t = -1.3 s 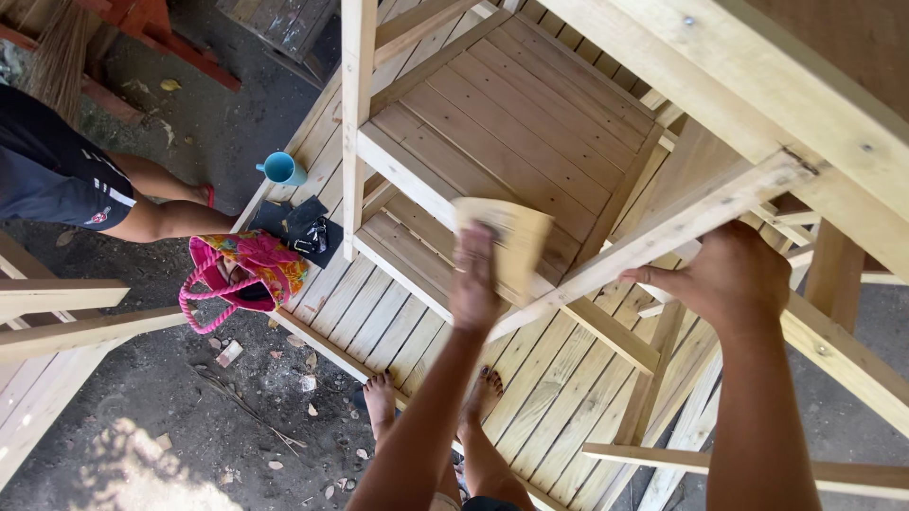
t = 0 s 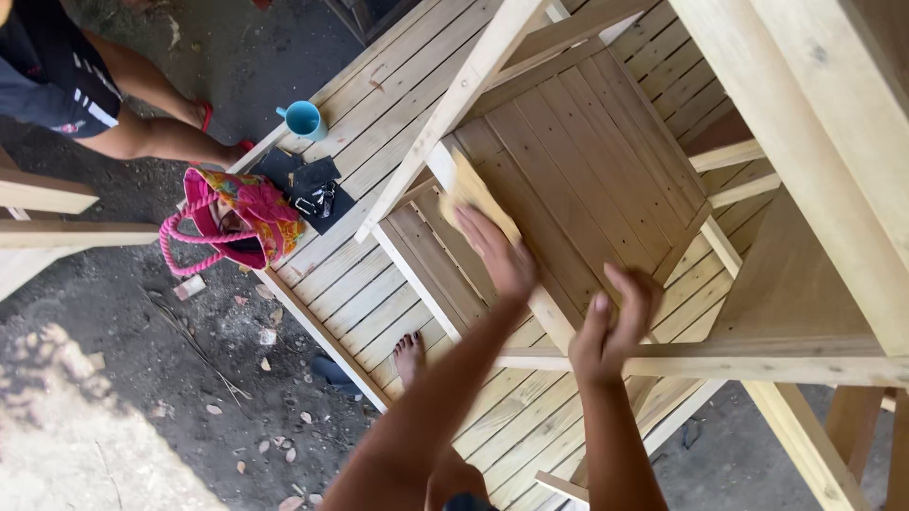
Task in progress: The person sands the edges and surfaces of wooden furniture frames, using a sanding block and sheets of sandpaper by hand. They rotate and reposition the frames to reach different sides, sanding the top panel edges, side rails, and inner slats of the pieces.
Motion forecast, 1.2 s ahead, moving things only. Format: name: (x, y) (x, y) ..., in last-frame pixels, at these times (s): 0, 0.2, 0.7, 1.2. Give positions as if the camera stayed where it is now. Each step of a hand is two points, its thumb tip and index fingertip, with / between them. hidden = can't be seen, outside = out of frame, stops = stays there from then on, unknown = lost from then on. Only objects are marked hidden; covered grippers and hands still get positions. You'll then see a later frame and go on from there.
yellow sandpaper sheet: (474, 199) (438, 139) (432, 165) (468, 208)
left hand: (510, 236)/(465, 204) (479, 189)/(435, 149) (487, 194)/(445, 180) (514, 223)/(471, 206)
right hand: (603, 293)/(611, 268) (605, 251)/(606, 229) (597, 259)/(586, 238) (637, 337)/(597, 309)

